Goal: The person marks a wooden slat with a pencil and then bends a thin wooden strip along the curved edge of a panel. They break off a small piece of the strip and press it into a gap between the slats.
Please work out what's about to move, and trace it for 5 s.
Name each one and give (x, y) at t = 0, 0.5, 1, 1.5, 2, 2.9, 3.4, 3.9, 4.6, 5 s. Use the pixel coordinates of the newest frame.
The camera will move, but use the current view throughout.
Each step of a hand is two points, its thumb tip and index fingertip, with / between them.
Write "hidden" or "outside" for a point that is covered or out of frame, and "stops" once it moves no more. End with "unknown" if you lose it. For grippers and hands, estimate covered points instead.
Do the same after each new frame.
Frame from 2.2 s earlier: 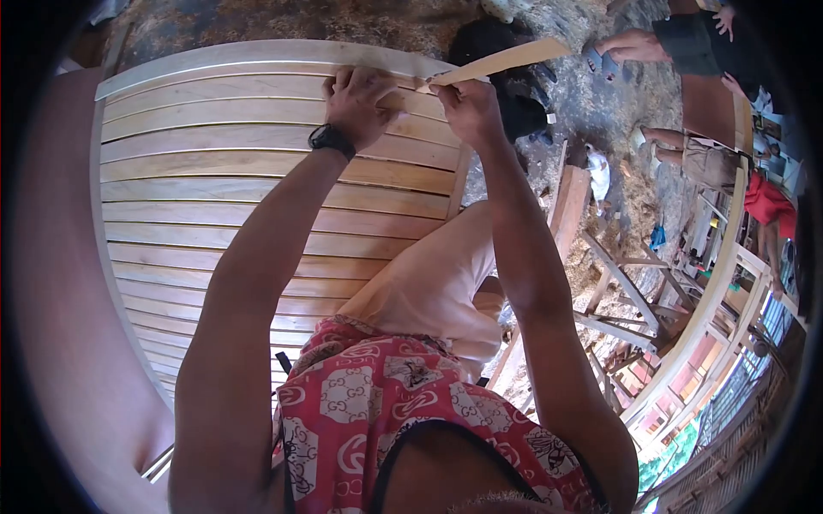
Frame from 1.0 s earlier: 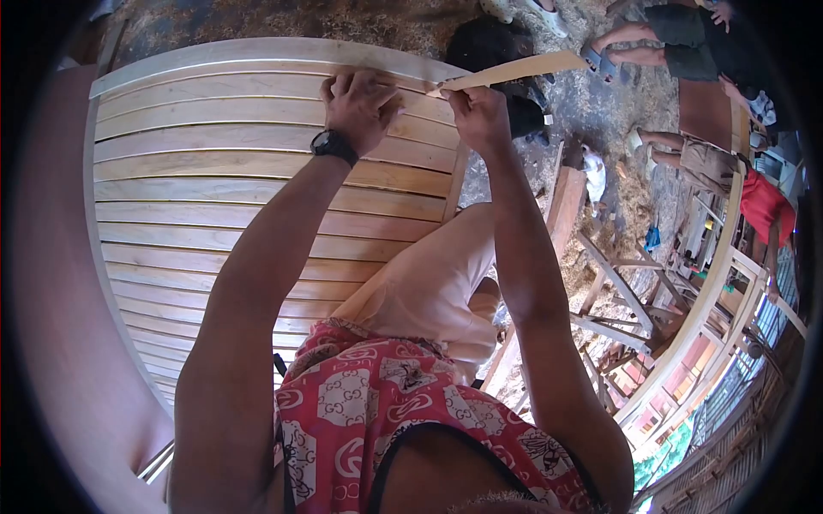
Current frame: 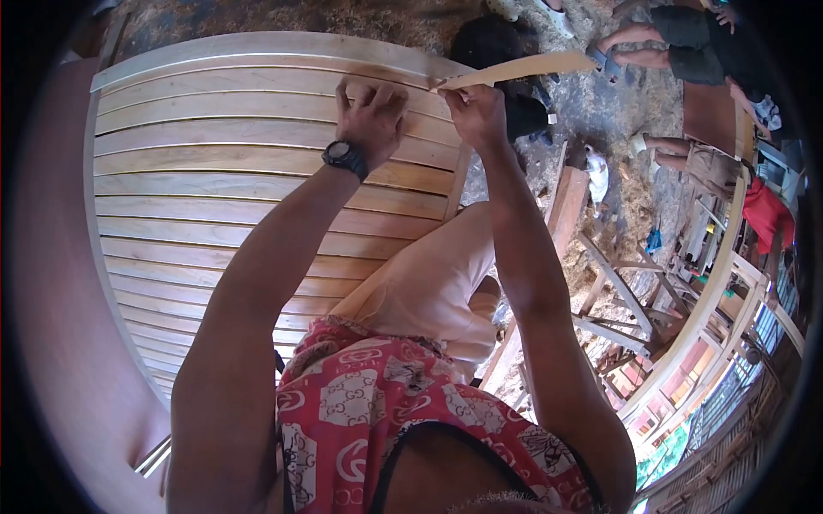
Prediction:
thin pale wooden strip: (509, 69) (524, 56) (506, 74) (505, 77) (503, 72) (502, 68) (501, 69) (496, 75) stops
right hand: (442, 92)/(442, 82) (439, 81)/(439, 74) (430, 86)/(429, 79) (430, 87)/(429, 79) (428, 86)/(426, 79) stops

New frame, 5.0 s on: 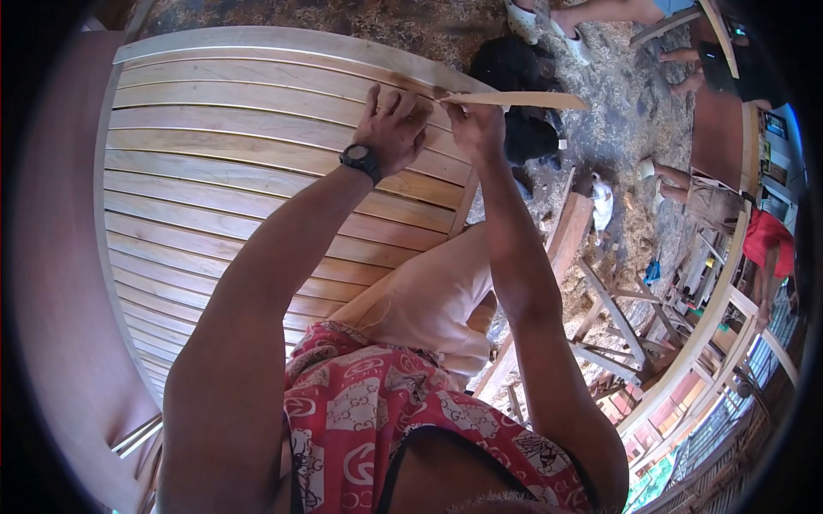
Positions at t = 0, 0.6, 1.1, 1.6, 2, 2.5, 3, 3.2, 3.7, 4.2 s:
thin pale wooden strip: (514, 98) (506, 92) (560, 83) (575, 161) (522, 253) (542, 316) (587, 226) (570, 146) (539, 92) (544, 98)
right hand: (443, 102)/(446, 94) (441, 101)/(443, 95) (462, 94)/(465, 88) (481, 156)/(487, 153) (439, 250)/(435, 248) (479, 301)/(475, 295) (511, 195)/(510, 188) (493, 135)/(496, 130) (484, 110)/(483, 104) (485, 128)/(491, 120)

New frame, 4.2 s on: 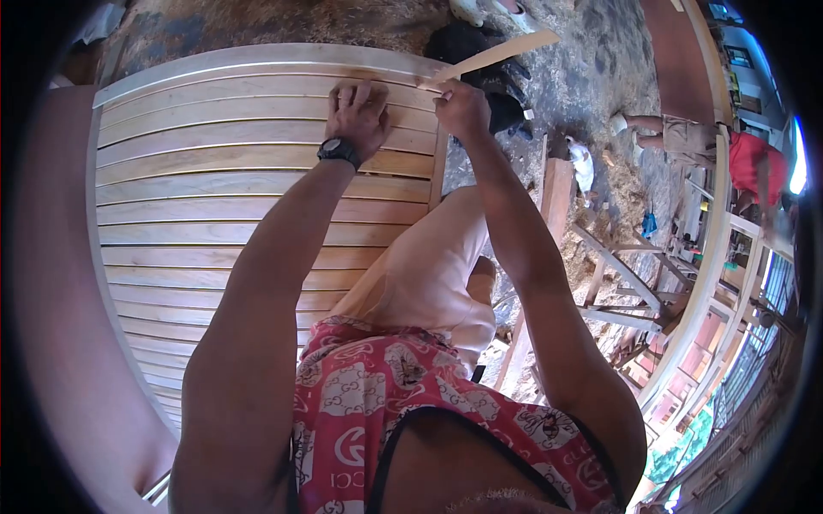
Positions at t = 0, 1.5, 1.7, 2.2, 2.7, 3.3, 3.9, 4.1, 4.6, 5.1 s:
thin pale wooden strip: (486, 58) (584, 186) (602, 242) (579, 318) (563, 334) (539, 333) (504, 340) (504, 338) (508, 339) (498, 345)
left hand: (385, 111)/(385, 92) (384, 112)/(385, 93) (437, 147)/(439, 122) (501, 284)/(503, 275) (502, 306)/(503, 298) (472, 302)/(475, 298) (440, 306)/(440, 298) (444, 309)/(441, 302) (447, 309)/(443, 302) (443, 309)/(436, 304)
right hand: (437, 98)/(442, 91) (490, 141)/(489, 138) (527, 204)/(525, 191) (516, 290)/(519, 284) (507, 306)/(507, 298) (482, 301)/(482, 301) (448, 313)/(450, 310) (441, 314)/(444, 309) (451, 309)/(452, 311) (443, 309)/(446, 312)

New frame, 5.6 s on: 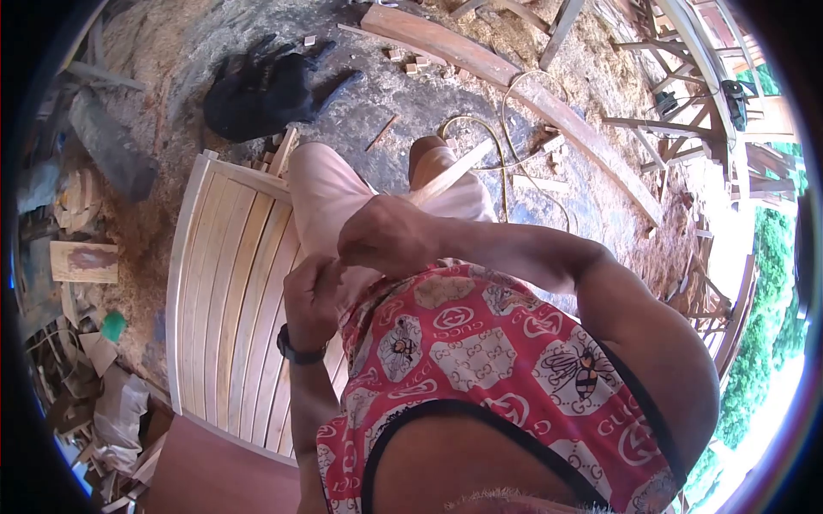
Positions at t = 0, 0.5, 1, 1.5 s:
thin pale wooden strip: (431, 189) (449, 166) (454, 163) (438, 175)
left hand: (336, 265)/(338, 267) (343, 212)/(353, 221) (338, 195)/(340, 185) (315, 201)/(317, 185)
right hand: (355, 254)/(356, 254) (355, 214)/(346, 214) (350, 191)/(341, 163) (332, 194)/(336, 168)

